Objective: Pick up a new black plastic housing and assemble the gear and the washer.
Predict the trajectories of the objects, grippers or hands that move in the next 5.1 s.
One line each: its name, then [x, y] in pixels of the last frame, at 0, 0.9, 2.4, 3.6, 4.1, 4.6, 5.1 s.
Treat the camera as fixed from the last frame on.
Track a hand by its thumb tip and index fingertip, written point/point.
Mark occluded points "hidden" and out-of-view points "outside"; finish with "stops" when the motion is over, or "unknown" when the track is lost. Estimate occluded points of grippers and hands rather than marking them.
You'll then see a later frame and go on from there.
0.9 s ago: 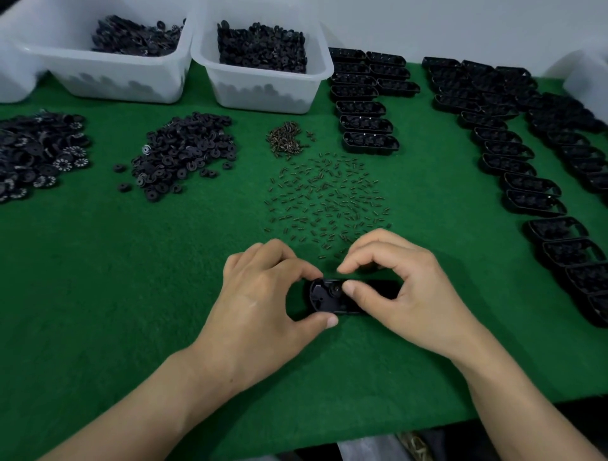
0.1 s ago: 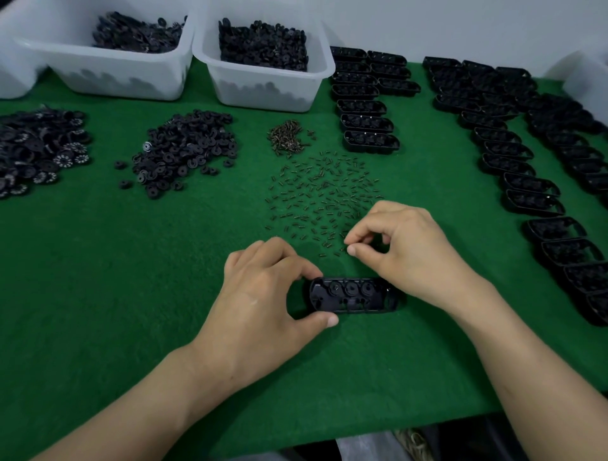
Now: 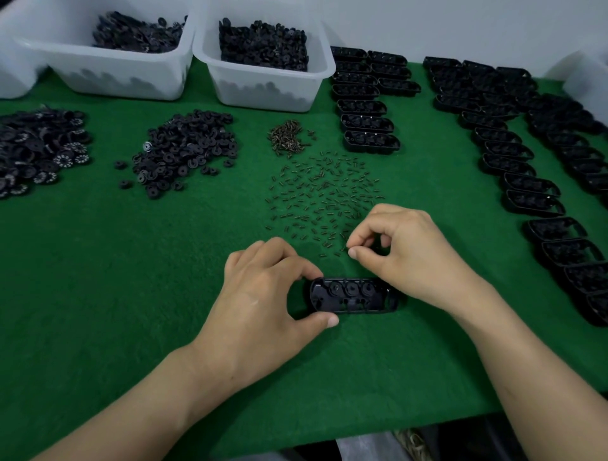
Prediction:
black plastic housing with gears: [353, 295] [354, 293] [353, 294] [353, 291] [412, 179] [421, 108] [409, 100]
tiny metal pin: [347, 249] [350, 287] hidden hidden hidden hidden hidden
left hand: [342, 321]/[325, 283] [343, 317]/[324, 283] [341, 317]/[322, 282] [341, 317]/[321, 281] [377, 186]/[381, 145] [400, 111]/[399, 92] [397, 79]/[385, 87]
right hand: [349, 250]/[347, 251] [353, 288]/[349, 290] [366, 292]/[366, 291] [370, 315]/[380, 301] [429, 200]/[436, 200] [432, 120]/[434, 123] [422, 110]/[419, 111]

